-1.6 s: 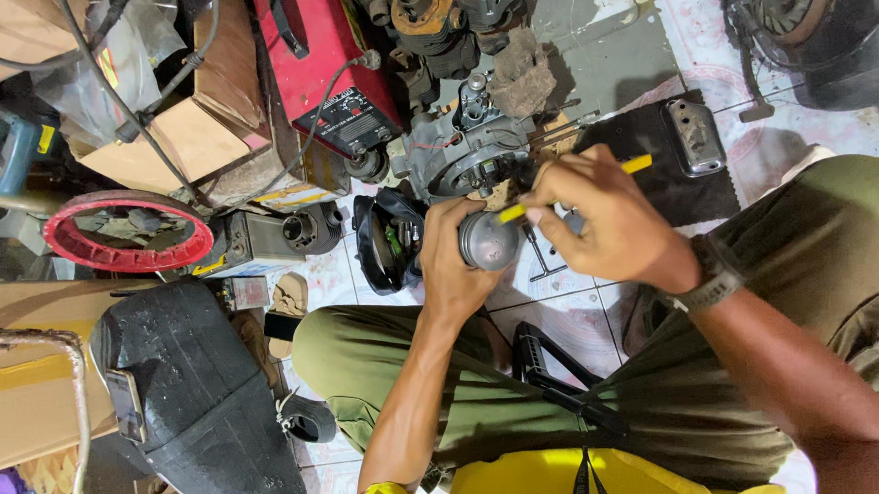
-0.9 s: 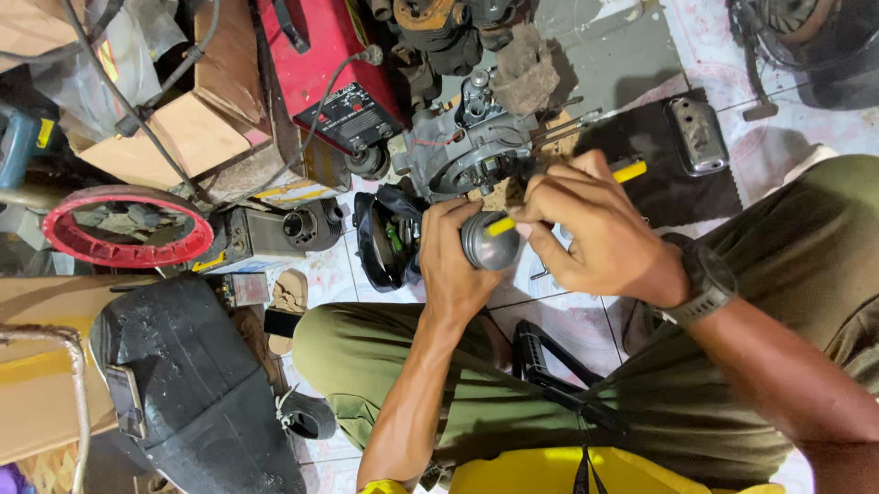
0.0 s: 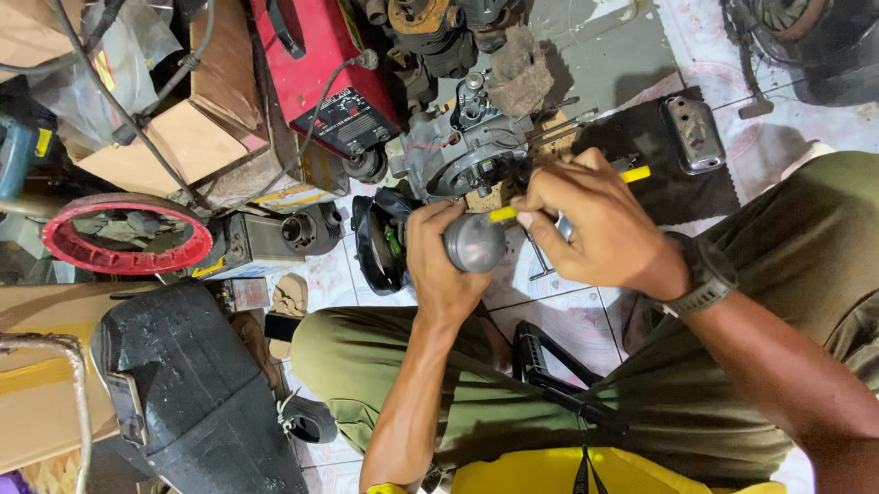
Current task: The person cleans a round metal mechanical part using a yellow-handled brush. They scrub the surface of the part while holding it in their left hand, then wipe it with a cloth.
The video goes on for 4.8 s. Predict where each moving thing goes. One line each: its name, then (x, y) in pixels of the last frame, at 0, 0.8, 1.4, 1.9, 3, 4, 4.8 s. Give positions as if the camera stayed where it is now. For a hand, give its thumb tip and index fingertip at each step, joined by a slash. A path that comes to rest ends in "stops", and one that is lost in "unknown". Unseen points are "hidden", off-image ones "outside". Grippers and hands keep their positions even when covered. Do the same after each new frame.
round silver metal piston: (474, 243) (479, 253) (478, 255) (468, 255) (470, 254) (476, 256) (450, 250)
yellow-handled brush: (508, 213) (498, 232) (498, 235) (506, 232) (500, 235) (493, 242) (490, 240)
left hand: (486, 234)/(461, 209) (508, 247)/(471, 215) (506, 251)/(469, 216) (502, 250)/(457, 215) (504, 252)/(459, 213) (505, 246)/(467, 220) (480, 236)/(435, 210)
right hand: (527, 213)/(532, 217) (523, 235)/(537, 254) (523, 237)/(535, 254) (528, 230)/(548, 254) (524, 232)/(538, 254) (515, 244)/(530, 263) (512, 243)/(524, 262)

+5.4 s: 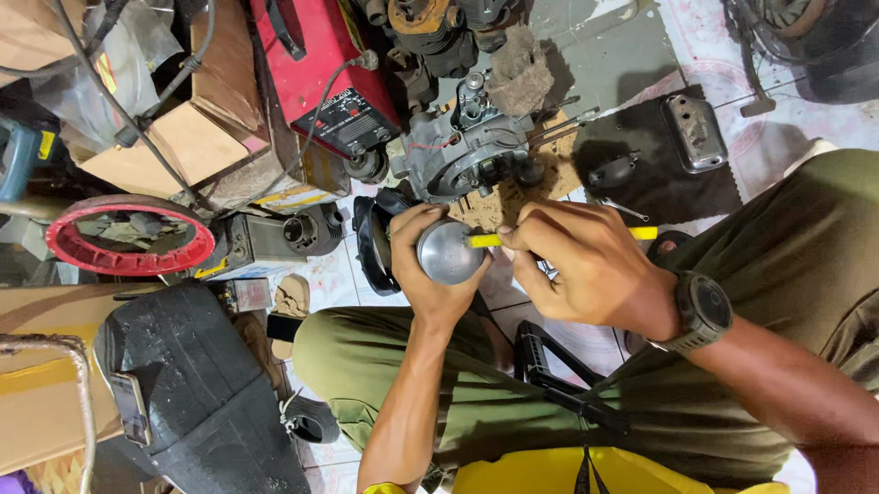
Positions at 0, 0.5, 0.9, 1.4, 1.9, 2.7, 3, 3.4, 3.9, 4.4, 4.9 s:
left hand: (483, 243)/(436, 213) (488, 247)/(449, 217) (476, 235)/(426, 212) (498, 250)/(453, 216) (486, 251)/(430, 209) (490, 242)/(443, 213) (491, 249)/(444, 212) (486, 246)/(425, 208) (483, 232)/(429, 210) (490, 241)/(457, 214) (493, 247)/(448, 209)
right hand: (513, 240)/(525, 259) (515, 241)/(522, 258) (508, 246)/(514, 263) (505, 249)/(514, 270) (502, 250)/(508, 270) stops

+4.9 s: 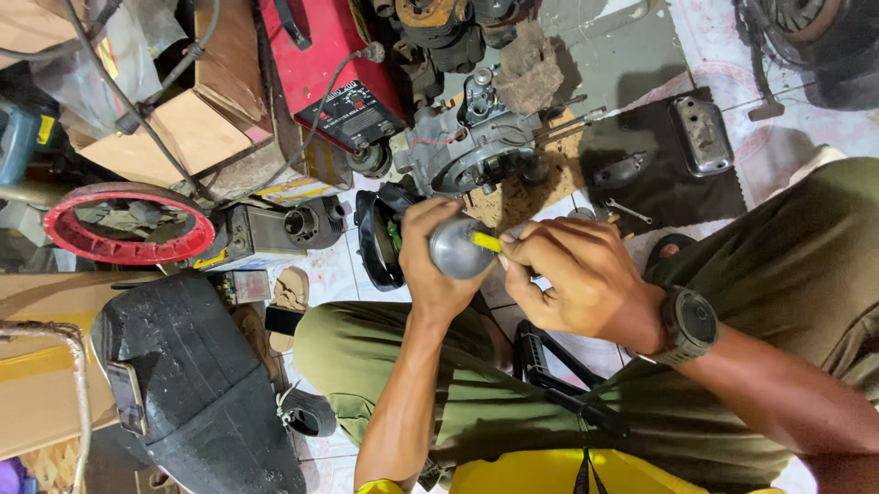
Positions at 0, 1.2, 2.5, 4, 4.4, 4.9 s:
round silver metal piston: (461, 247) (459, 246) (479, 255) (458, 250) (438, 245) (469, 249)
left hand: (499, 247)/(455, 207) (489, 247)/(454, 204) (495, 248)/(481, 216) (486, 233)/(445, 211) (482, 226)/(425, 209) (488, 233)/(458, 210)

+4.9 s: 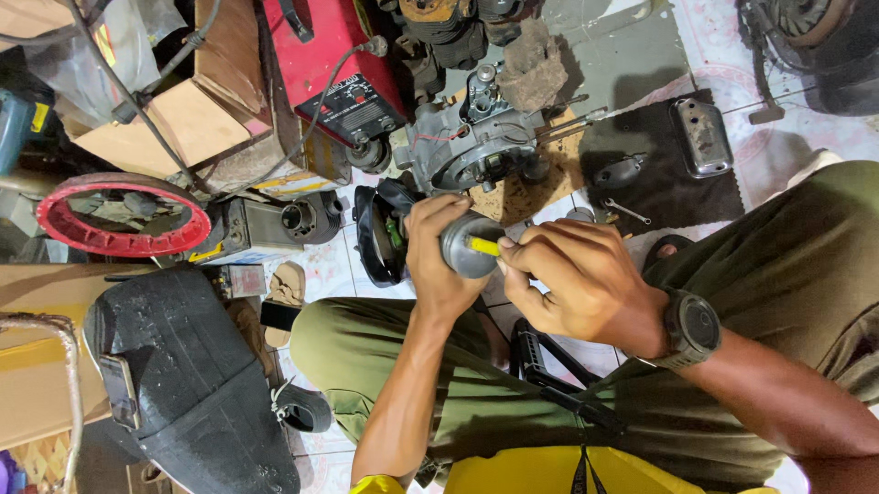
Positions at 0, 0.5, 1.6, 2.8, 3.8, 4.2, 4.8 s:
round silver metal piston: (472, 246) (463, 242) (478, 244) (456, 237) (481, 242) (488, 251) (486, 253)
left hand: (492, 230)/(463, 206) (494, 233)/(455, 202) (502, 250)/(473, 204) (493, 230)/(441, 195) (510, 247)/(478, 201) (498, 244)/(490, 211) (500, 252)/(489, 215)
right hand: (505, 249)/(520, 276) (513, 249)/(525, 274) (518, 242)/(532, 267) (506, 248)/(519, 268) (515, 241)/(529, 267) (518, 237)/(531, 265) (516, 247)/(527, 271)

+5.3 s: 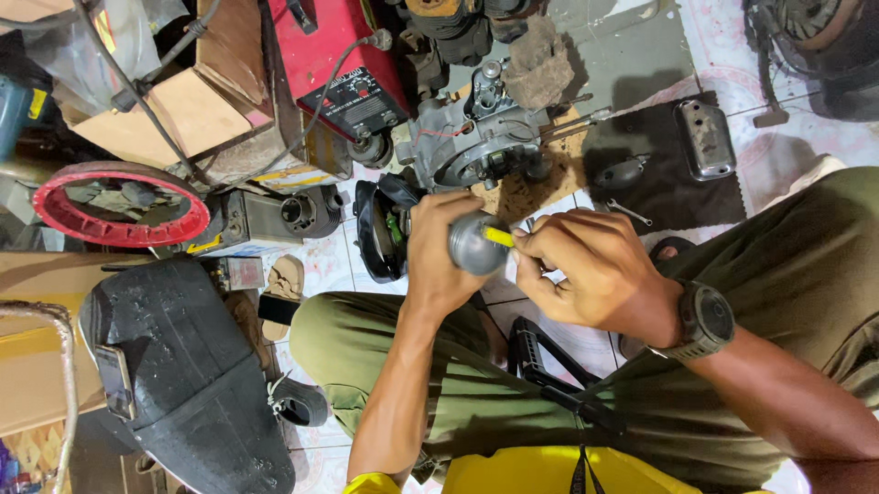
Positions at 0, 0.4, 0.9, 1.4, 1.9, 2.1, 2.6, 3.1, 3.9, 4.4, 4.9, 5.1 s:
round silver metal piston: (478, 243) (495, 254) (483, 245) (484, 246) (491, 252) (483, 249) (480, 247) (488, 251) (489, 254) (478, 248) (489, 256) (492, 256)
left hand: (497, 248)/(479, 203) (509, 260)/(499, 213) (505, 253)/(485, 203) (502, 249)/(489, 207) (501, 256)/(496, 216) (497, 253)/(487, 210) (509, 258)/(486, 208) (508, 260)/(493, 212) (503, 259)/(495, 217) (503, 260)/(482, 206) (507, 260)/(495, 215) (508, 263)/(499, 220)

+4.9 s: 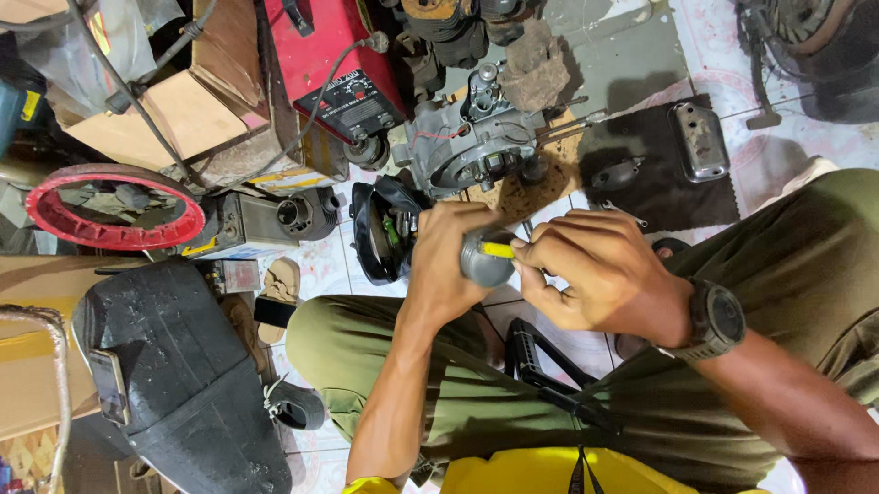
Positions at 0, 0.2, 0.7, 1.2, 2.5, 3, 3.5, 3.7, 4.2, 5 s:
round silver metal piston: (488, 257) (490, 257) (478, 254) (477, 253) (494, 258) (497, 191) (513, 149) (516, 126) (529, 100) (544, 96)
yellow-handled brush: (503, 250) (501, 256) (502, 256) (504, 250) (517, 243) (530, 151) (538, 41) (546, 39) (615, 34) (570, 69)
left hand: (505, 261)/(493, 216) (506, 264)/(497, 221) (498, 261)/(484, 216) (502, 264)/(484, 211) (509, 271)/(503, 220) (525, 200)/(497, 145) (549, 157)/(523, 102) (556, 144)/(514, 79) (553, 129)/(527, 57) (571, 110)/(554, 42)
right hand: (519, 251)/(543, 278) (519, 257)/(538, 277) (519, 254)/(543, 281) (524, 249)/(547, 276) (538, 242)/(562, 269) (556, 162)/(566, 169) (570, 46)/(561, 36) (573, 42)/(566, 39) (597, 52)/(584, 31) (594, 73)/(593, 65)

